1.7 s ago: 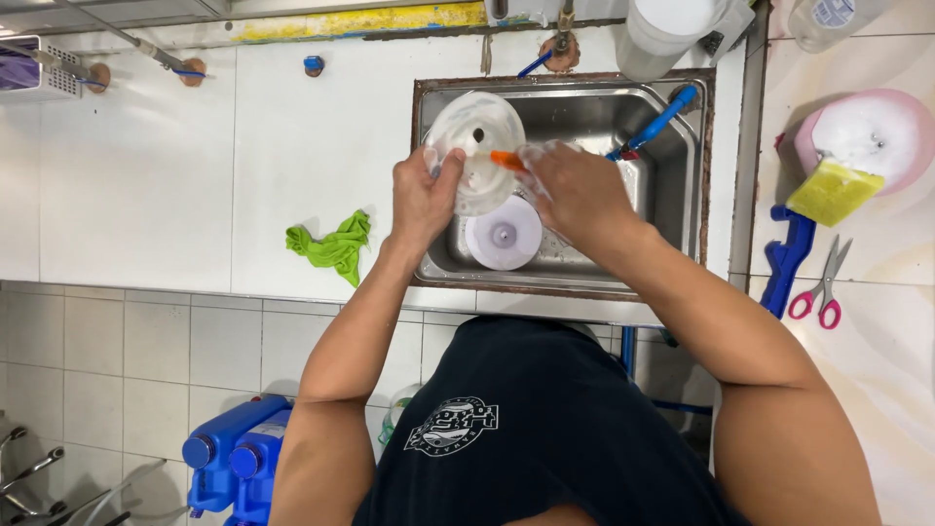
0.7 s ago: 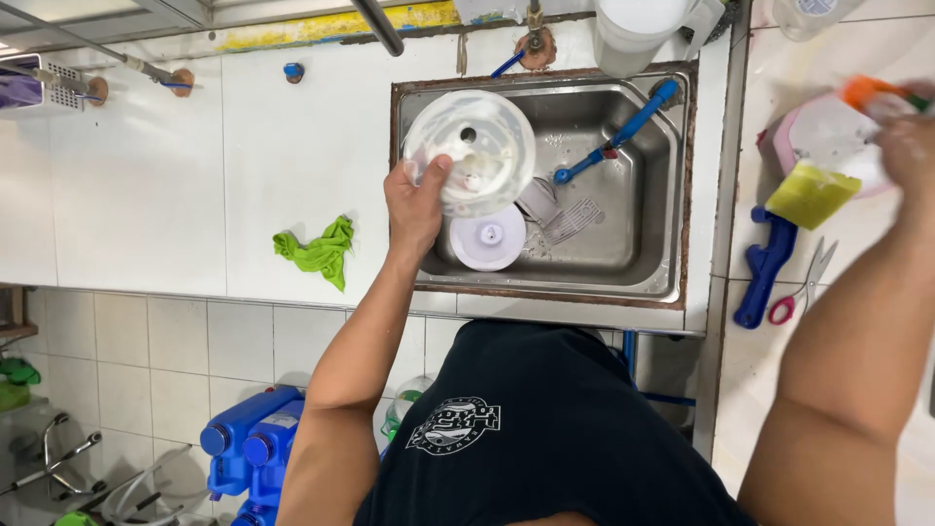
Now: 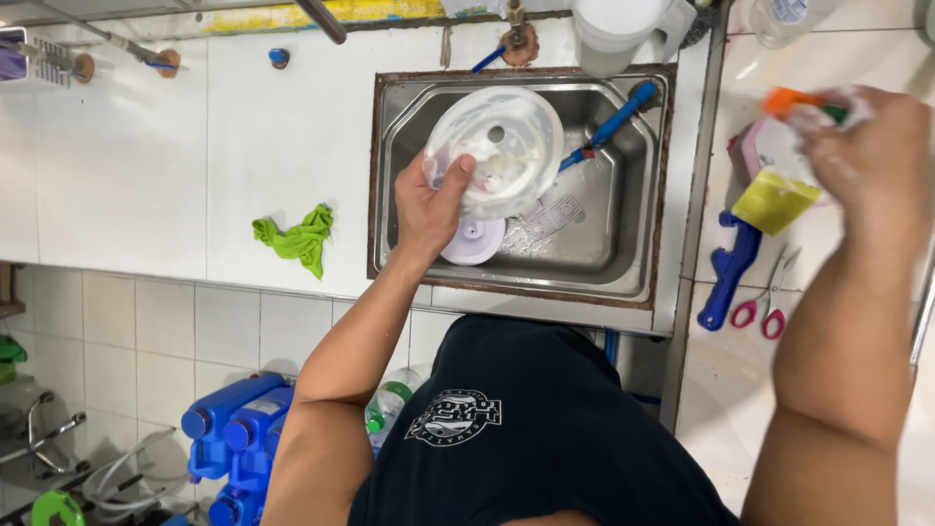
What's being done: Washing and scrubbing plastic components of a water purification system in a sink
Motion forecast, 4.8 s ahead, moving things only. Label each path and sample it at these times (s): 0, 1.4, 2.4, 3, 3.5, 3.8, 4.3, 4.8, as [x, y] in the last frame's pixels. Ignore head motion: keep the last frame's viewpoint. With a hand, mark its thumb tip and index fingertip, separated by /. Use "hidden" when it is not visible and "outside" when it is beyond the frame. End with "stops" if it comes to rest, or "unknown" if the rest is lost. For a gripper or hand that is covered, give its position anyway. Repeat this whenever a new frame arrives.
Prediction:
round translucent plastic lid: [494, 150] [435, 130] [395, 147] [377, 153] [373, 159] [387, 162] [383, 155] [361, 143]
small orange and green brush: [795, 102] [469, 145] [460, 149] [430, 159] [434, 149] [437, 165] [429, 146] [429, 154]
left hand: [466, 160]/[468, 147] [425, 142]/[412, 124] [381, 156]/[384, 162] [358, 141]/[365, 161] [342, 137]/[361, 161] [368, 151]/[371, 170] [365, 149]/[368, 163] [331, 150]/[346, 164]
right hand: [785, 112]/[802, 101] [469, 167]/[480, 159] [472, 157]/[476, 147] [442, 170]/[440, 152] [446, 170]/[439, 140] [440, 187]/[441, 166] [433, 161]/[434, 149] [432, 163]/[434, 146]

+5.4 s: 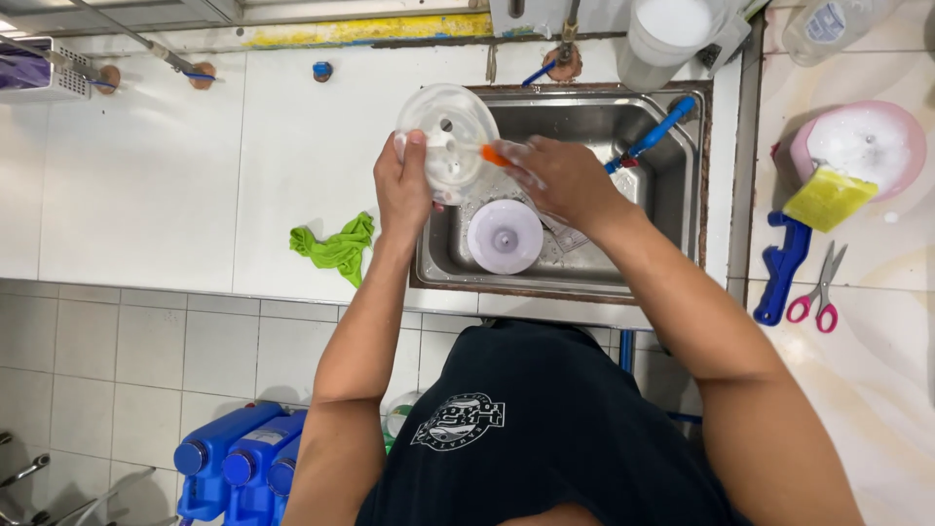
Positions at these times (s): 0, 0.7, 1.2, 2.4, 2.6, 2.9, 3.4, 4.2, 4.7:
round translucent plastic lid: [447, 143] [449, 148] [460, 147] [471, 127] [472, 126] [479, 141] [465, 153] [486, 170] [476, 160]
small orange and green brush: [497, 156] [482, 163] [503, 154] [465, 157] [468, 159] [472, 158] [519, 160] [502, 165] [503, 168]
left hand: [407, 134]/[425, 151] [420, 120]/[430, 137] [432, 124]/[439, 146] [415, 128]/[441, 143] [413, 131]/[438, 141] [433, 129]/[450, 131] [421, 135]/[441, 146] [448, 136]/[462, 144] [430, 132]/[445, 146]
right hand: [507, 167]/[497, 150] [503, 176]/[487, 169] [510, 165]/[514, 157] [468, 173]/[494, 181] [478, 182]/[499, 184] [486, 169]/[504, 165] [512, 180]/[532, 155] [505, 174]/[510, 164] [511, 180]/[509, 164]

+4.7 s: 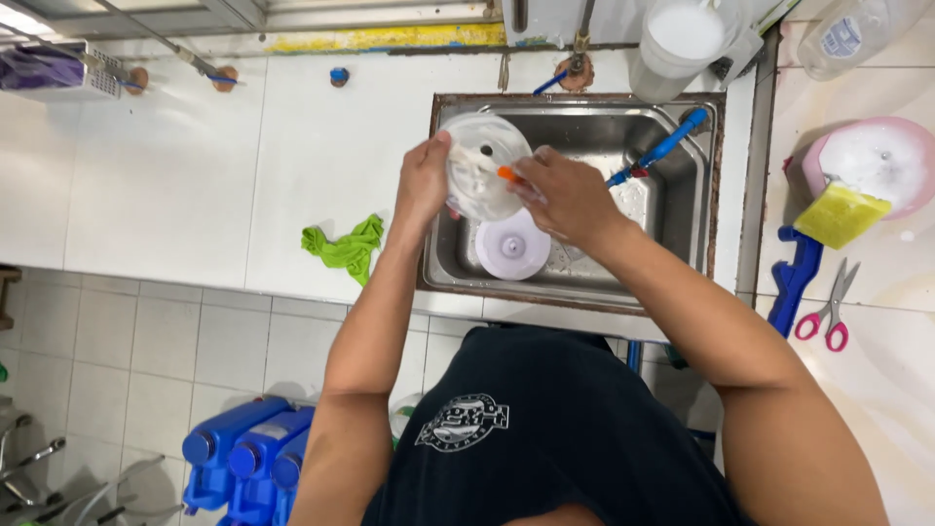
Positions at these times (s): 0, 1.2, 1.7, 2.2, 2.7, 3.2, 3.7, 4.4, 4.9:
round translucent plastic lid: [485, 167] [517, 176] [548, 176] [572, 170] [540, 147] [539, 165] [481, 168] stops
small orange and green brush: [510, 175] [539, 172] [604, 183] [917, 162] [804, 121] [586, 185] [552, 202] [543, 176] [543, 184]
left hand: [441, 137]/[455, 151] [480, 139]/[490, 150] [518, 140]/[523, 161] [560, 166]/[548, 162] [547, 156]/[556, 167] [543, 170]/[574, 181] [488, 160]/[526, 160] [470, 164]/[505, 151] [471, 163]/[498, 150]
right hand: [518, 188]/[517, 172] [539, 181]/[548, 178] [599, 196]/[609, 184] [921, 173]/[921, 167] [803, 127]/[792, 123] [588, 196]/[588, 176] [555, 212]/[561, 206] [555, 190]/[551, 188] [551, 199]/[556, 189]

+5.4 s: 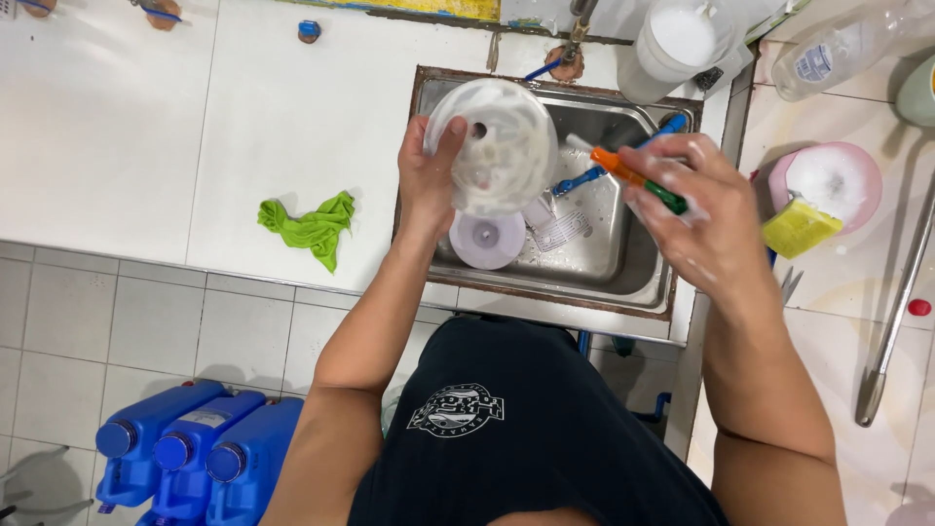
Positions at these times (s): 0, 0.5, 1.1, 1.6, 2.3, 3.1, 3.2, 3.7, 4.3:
round translucent plastic lid: [491, 148] [502, 147] [502, 148] [511, 148] [536, 149] [533, 168] [533, 164] [495, 164] [498, 160]
small orange and green brush: [621, 168] [525, 162] [550, 144] [572, 145] [565, 158] [561, 189] [542, 184] [507, 194] [499, 165]
left hand: [457, 119]/[451, 133] [484, 127]/[474, 125] [473, 123]/[474, 119] [481, 124]/[479, 124] [524, 151]/[522, 142] [508, 133]/[509, 135] [504, 130]/[508, 129] [480, 125]/[484, 129] [460, 126]/[466, 132]
right hand: [621, 191]/[626, 162] [545, 169]/[545, 167] [545, 158]/[547, 138] [567, 159]/[571, 148] [568, 173]/[564, 160] [531, 202]/[533, 191] [513, 188]/[510, 180] [481, 210]/[488, 196] [478, 159]/[487, 155]

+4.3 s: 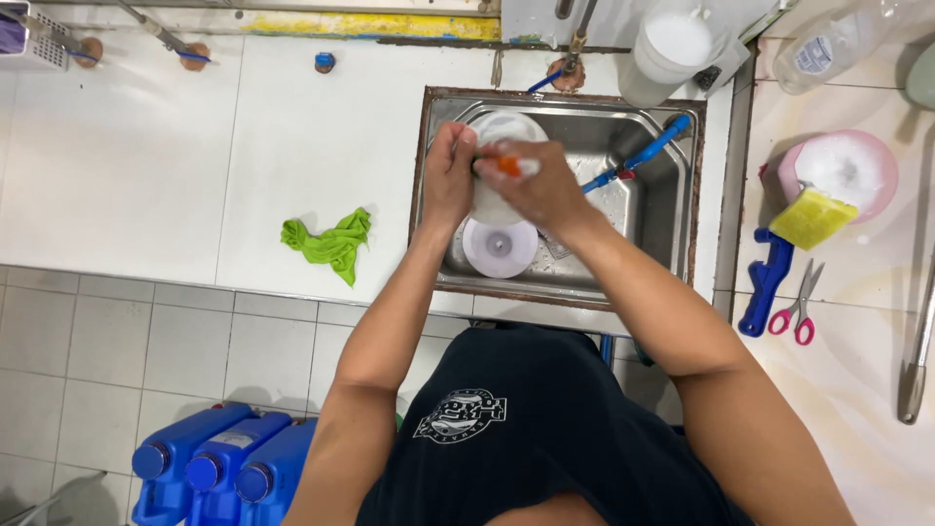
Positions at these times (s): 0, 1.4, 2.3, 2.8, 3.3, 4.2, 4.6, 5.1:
round translucent plastic lid: [505, 165] [525, 152] [565, 179] [588, 171] [646, 202] [583, 148] [551, 138] [529, 134]
small orange and green brush: [505, 167] [620, 163] hidden hidden [827, 221] [613, 143] [596, 134] [584, 120]
left hand: [467, 134]/[473, 140] [494, 135]/[484, 144] [580, 166]/[609, 168] [616, 165]/[641, 181] [621, 175]/[621, 170] [563, 141]/[544, 173] [527, 140]/[519, 170] [502, 142]/[498, 161]
right hand: [486, 162]/[493, 158] [579, 164]/[586, 157] unknown

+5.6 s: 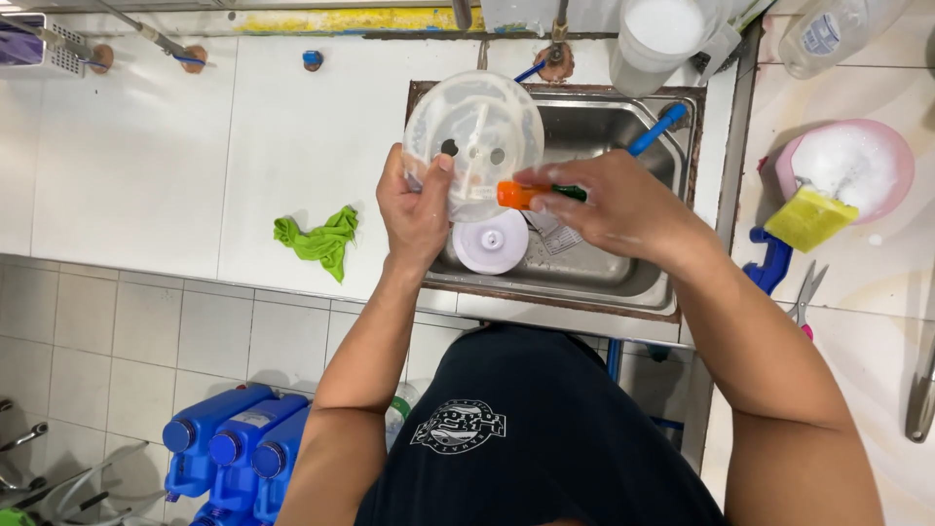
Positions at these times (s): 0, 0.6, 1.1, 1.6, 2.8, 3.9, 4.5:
round translucent plastic lid: [475, 145] [493, 162] [473, 138] [503, 210] [506, 206] [509, 180] [512, 165]
small orange and green brush: [524, 194] [532, 193] [511, 186] [485, 197] [551, 188] [516, 157] hidden
left hand: [439, 157]/[430, 176] [460, 163]/[430, 188] [441, 142]/[433, 159] [489, 156]/[476, 182] [498, 157]/[474, 184] [480, 131]/[479, 156] [495, 134]/[484, 154]
right hand: [533, 180]/[520, 160] [553, 191]/[538, 180] [522, 195]/[509, 176] [494, 198]/[501, 190] [569, 188]/[563, 176] [537, 163]/[525, 169] [563, 164]/[551, 161]

